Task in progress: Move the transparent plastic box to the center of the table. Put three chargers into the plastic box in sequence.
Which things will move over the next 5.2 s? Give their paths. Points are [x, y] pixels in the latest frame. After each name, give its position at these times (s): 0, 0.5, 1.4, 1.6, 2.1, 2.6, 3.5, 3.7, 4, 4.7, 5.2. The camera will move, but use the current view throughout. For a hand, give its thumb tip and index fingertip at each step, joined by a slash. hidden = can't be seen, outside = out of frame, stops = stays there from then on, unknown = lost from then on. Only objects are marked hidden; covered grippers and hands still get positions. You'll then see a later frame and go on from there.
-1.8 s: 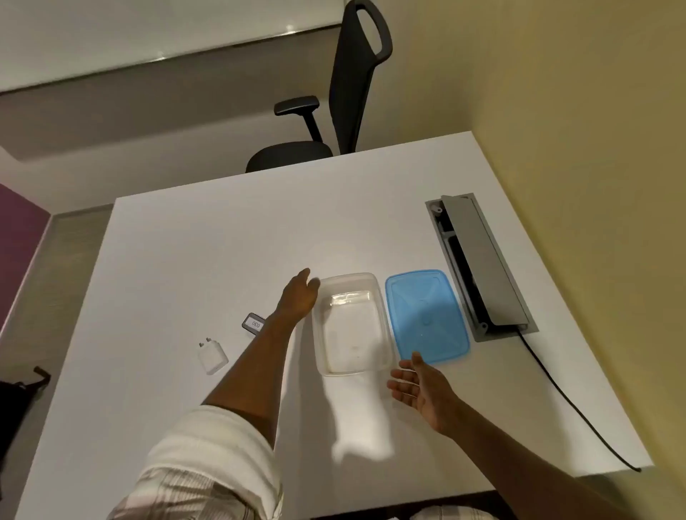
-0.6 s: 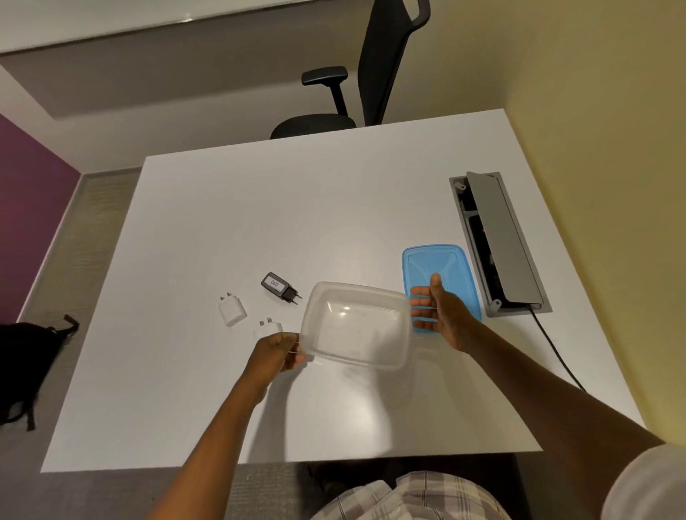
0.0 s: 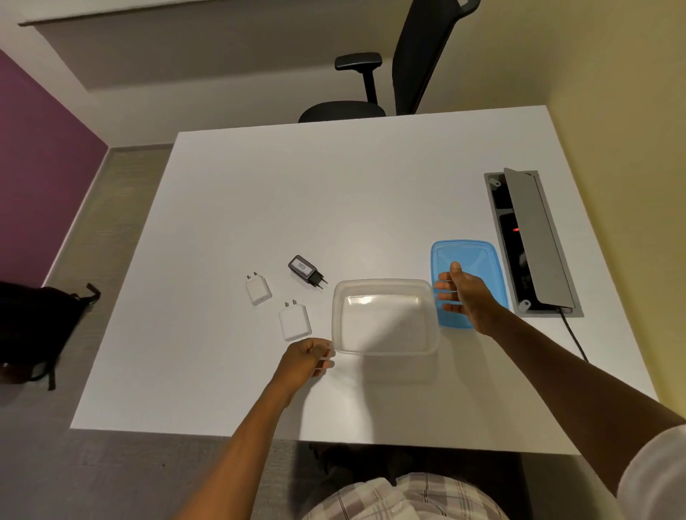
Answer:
larger white charger: [295, 322] [295, 322] [286, 322] [283, 321] [330, 309] [355, 318] stops
smaller white charger: [257, 289] [257, 289] [257, 289] [257, 289] [257, 289] [257, 289] [257, 289] [257, 289] [257, 289] [253, 290] [275, 323]
left hand: [321, 347]/[332, 348] [260, 354]/[271, 355] [259, 355]/[243, 332] stops
right hand: [452, 265]/[436, 281] [364, 276]/[354, 270] [298, 336]/[289, 302] [290, 340]/[283, 302] [329, 335]/[333, 287] [352, 339]/[357, 302] [349, 329]/[356, 297] [322, 305]/[323, 278] [268, 300]/[266, 272] [251, 305]/[250, 278] [270, 334]/[271, 306]

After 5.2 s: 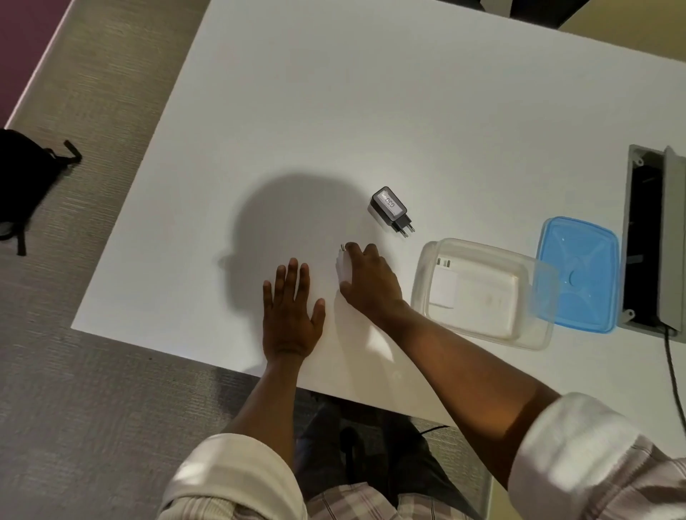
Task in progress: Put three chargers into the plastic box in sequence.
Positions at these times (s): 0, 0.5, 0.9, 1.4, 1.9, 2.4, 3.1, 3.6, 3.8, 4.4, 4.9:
smaller white charger: [346, 266] [439, 275] [472, 290] [468, 290] hidden hidden [467, 292] stops
black charger: [391, 209] [391, 209] [391, 209] [391, 209] [391, 209] [384, 204] [383, 214] [370, 252] [372, 265] [475, 278] [505, 302]
left hand: [318, 299]/[300, 267] [318, 300]/[300, 267] [318, 300]/[301, 267] [317, 299]/[300, 267] [317, 299]/[300, 266] [317, 298]/[299, 267] [318, 300]/[300, 267] [318, 300]/[300, 267] [318, 301]/[301, 268] [390, 292]/[389, 260] [445, 278]/[440, 238]
right hand: [343, 280]/[348, 246] [428, 296]/[452, 255] [459, 305]/[486, 277] [455, 307]/[475, 277] [463, 251]/[471, 229] [399, 219]/[396, 199] [374, 228]/[385, 208] [372, 268]/[366, 239] [368, 275]/[370, 250] [457, 300]/[480, 260] [492, 320]/[512, 285]

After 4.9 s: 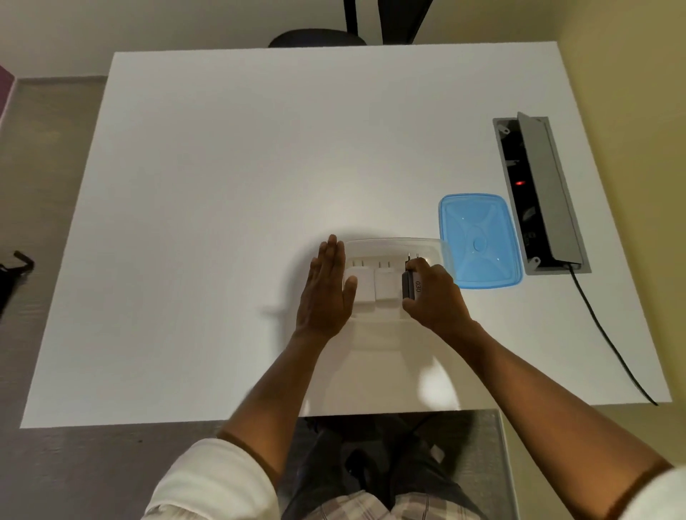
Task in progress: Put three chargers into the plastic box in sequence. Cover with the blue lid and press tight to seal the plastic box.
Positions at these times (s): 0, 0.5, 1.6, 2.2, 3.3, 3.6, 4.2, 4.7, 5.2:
blue plastic lid: [480, 241] [480, 241] [480, 241] [479, 246] [459, 192] [425, 229] [399, 281] stops
left hand: [348, 277]/[335, 243] [349, 277]/[336, 244] [445, 206]/[443, 184] [474, 205]/[451, 201] [408, 146]/[411, 149] [397, 205]/[391, 192] [373, 292]/[342, 249] [374, 289]/[343, 246] [370, 284]/[337, 247]
right hand: [402, 301]/[411, 266] [400, 303]/[406, 268] [527, 277]/[533, 268] [523, 284]/[521, 282] [522, 223]/[519, 232] [473, 267]/[484, 248] [445, 319]/[451, 286] [440, 319]/[446, 282] [433, 307]/[439, 279]

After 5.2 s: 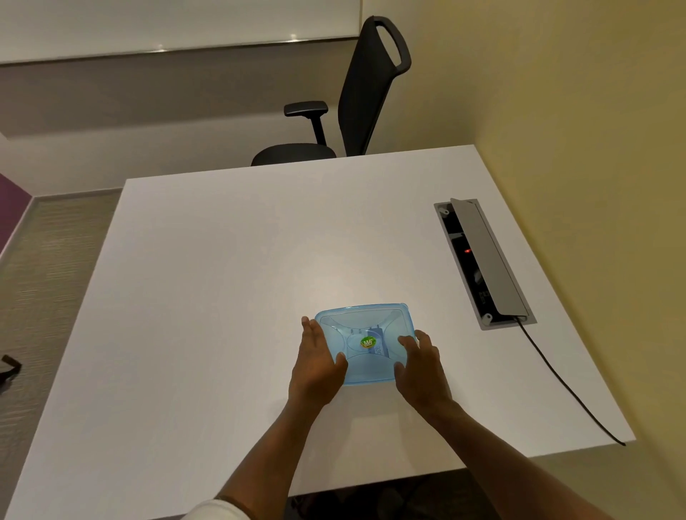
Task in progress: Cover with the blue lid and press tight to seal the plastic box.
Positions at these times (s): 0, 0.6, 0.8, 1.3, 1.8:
left hand: [340, 351]/[310, 321] [364, 341]/[342, 309] stops
right hand: [397, 367]/[400, 341] [373, 335]/[391, 302] stops

